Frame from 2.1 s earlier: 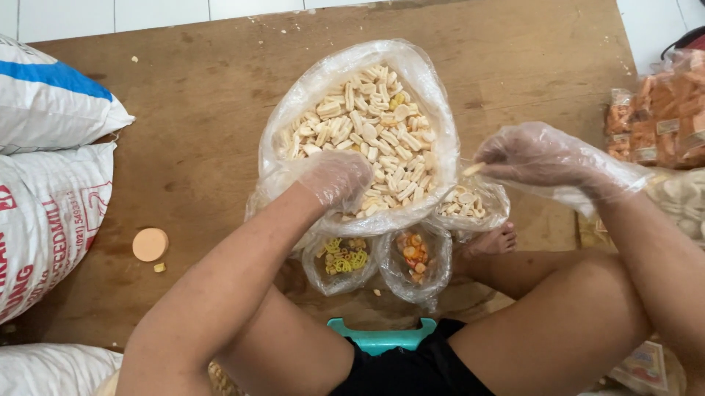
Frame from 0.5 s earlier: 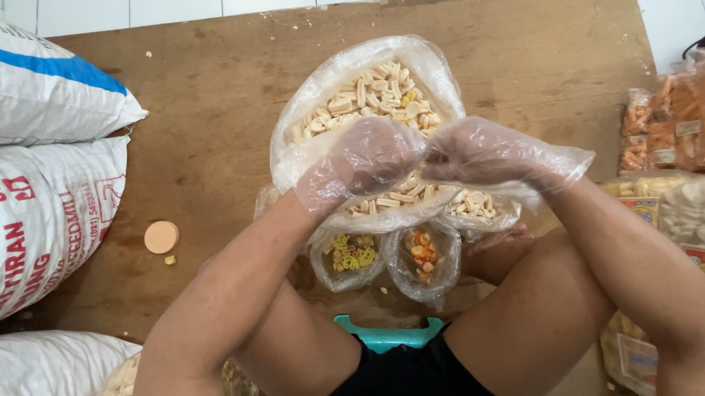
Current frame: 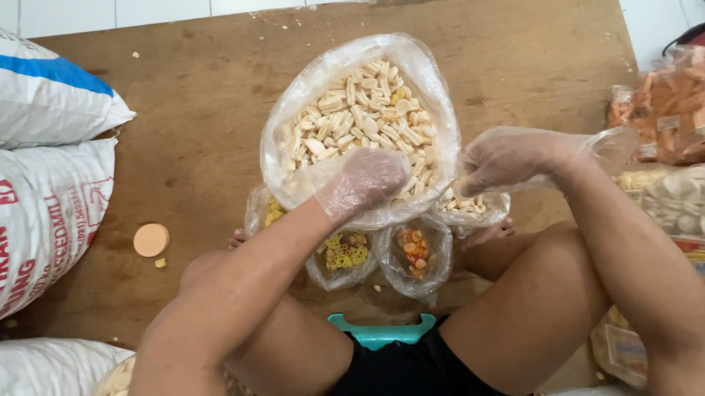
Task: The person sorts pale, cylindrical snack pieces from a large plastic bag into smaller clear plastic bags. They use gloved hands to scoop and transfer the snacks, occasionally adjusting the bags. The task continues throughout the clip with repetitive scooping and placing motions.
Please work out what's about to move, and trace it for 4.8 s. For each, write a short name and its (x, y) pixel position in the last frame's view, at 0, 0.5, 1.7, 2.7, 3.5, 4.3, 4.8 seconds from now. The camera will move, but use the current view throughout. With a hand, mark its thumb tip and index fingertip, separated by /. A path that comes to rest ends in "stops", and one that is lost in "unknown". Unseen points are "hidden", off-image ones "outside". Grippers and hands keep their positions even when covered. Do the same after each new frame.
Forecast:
left hand: (392, 184)/(387, 191) (400, 179)/(391, 188) (392, 186)/(382, 196) (414, 177)/(408, 170) (344, 170)/(341, 172) (343, 173)/(325, 174) (270, 203)/(255, 189)
right hand: (458, 192)/(481, 186) (461, 177)/(471, 177) (496, 191)/(502, 194) (447, 172)/(449, 170) (445, 171)/(449, 177) (407, 168)/(412, 169) (379, 166)/(384, 165)

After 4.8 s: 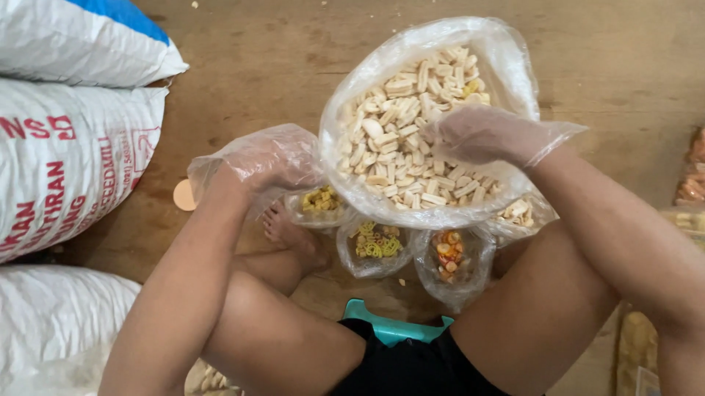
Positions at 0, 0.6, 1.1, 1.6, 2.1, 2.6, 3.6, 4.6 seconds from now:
yellow snack piece: hidden hidden hidden hidden (423, 143) (423, 143) hidden (304, 189)
left hand: (330, 174)/(312, 156) (312, 183)/(303, 163) (356, 154)/(340, 159) (386, 148)/(379, 146) (401, 128)/(398, 132) (409, 127)/(404, 139) (466, 145)/(449, 161) (299, 197)/(293, 193)
right hand: (444, 153)/(448, 152) (440, 154)/(437, 149) (428, 157)/(433, 153) (471, 153)/(484, 164) (515, 161)/(506, 162) (524, 165)/(541, 180) (470, 158)/(471, 156) (437, 155)/(436, 155)

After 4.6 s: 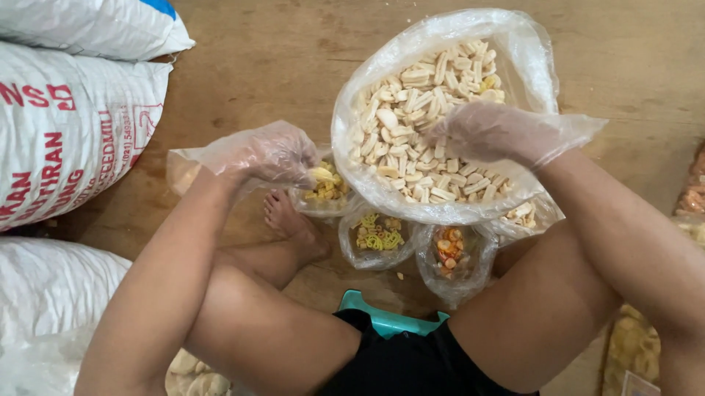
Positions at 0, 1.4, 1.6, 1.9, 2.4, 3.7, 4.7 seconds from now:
yellow snack piece: hidden (455, 125) (438, 126) (408, 140) hidden hidden hidden
left hand: (315, 182)/(308, 177) (390, 150)/(380, 150) (415, 93)/(452, 85) (430, 160)/(374, 162) (315, 202)/(287, 187) (422, 147)/(415, 143) (436, 146)/(411, 137)
right hand: (456, 148)/(454, 148) (464, 132)/(450, 123) (437, 140)/(429, 140) (437, 146)/(441, 155) (450, 150)/(439, 141) (459, 160)/(456, 144) (483, 143)/(488, 140)

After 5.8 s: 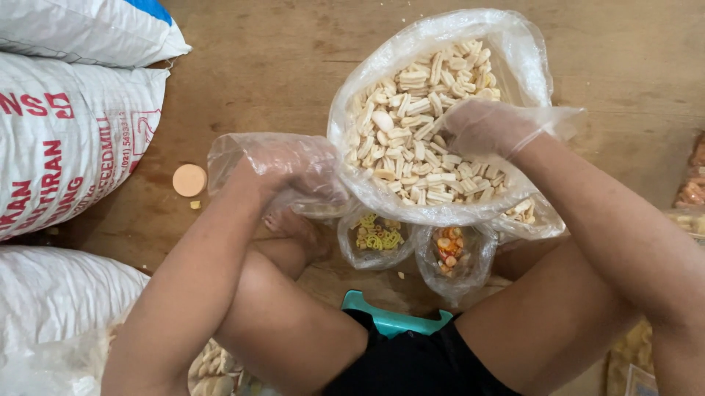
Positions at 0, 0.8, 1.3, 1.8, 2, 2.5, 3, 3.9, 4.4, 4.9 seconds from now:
left hand: (355, 197)/(332, 176) (444, 144)/(424, 140) (441, 142)/(422, 137) (412, 137)/(405, 145) (412, 155)/(395, 156) (388, 232)/(367, 202) (375, 215)/(364, 193) (478, 142)/(456, 142) (460, 155)/(443, 154) (419, 206)/(412, 207)
right hand: (454, 150)/(462, 146) (459, 131)/(457, 139) (461, 152)/(453, 148) (450, 158)/(451, 155) (457, 152)/(454, 151) (457, 151)/(457, 152) (470, 137)/(467, 145) (471, 125)/(480, 151) (487, 105)/(490, 119) (472, 140)/(477, 143)

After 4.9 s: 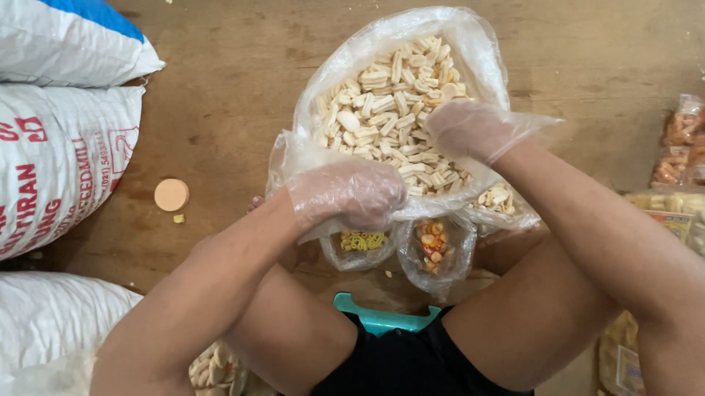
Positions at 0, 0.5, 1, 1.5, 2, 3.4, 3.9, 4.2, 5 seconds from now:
left hand: (390, 212)/(384, 213) (361, 260)/(343, 228) (383, 202)/(354, 187) (389, 171)/(374, 160) (431, 171)/(410, 162) (297, 188)/(278, 168) (333, 191)/(316, 192) (377, 168)/(355, 171) (368, 175)/(338, 166)
right hand: (444, 142)/(450, 144) (433, 146)/(436, 142) (448, 136)/(451, 138) (457, 144)/(455, 137) (437, 157)/(446, 161) (425, 144)/(433, 142) (432, 162)/(443, 161) (424, 152)/(432, 149) (438, 179)/(452, 166)

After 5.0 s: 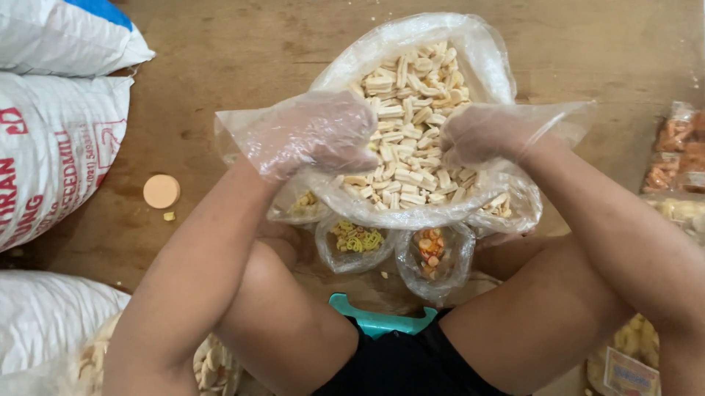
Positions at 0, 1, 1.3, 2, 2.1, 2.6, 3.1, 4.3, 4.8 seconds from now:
left hand: (373, 168)/(341, 158) (410, 167)/(378, 141) (422, 153)/(390, 153) (401, 215)/(375, 214) (380, 249)/(358, 225) (377, 209)/(357, 213) (444, 154)/(406, 157) (284, 196)/(269, 184) (343, 176)/(323, 178)
right hand: (442, 174)/(455, 161) (412, 125)/(417, 129) (417, 131)/(438, 151) (454, 150)/(460, 154) (450, 146)/(458, 151) (449, 148)/(453, 146) (433, 129)/(441, 137) (441, 142)/(450, 144) (439, 147)/(452, 137)

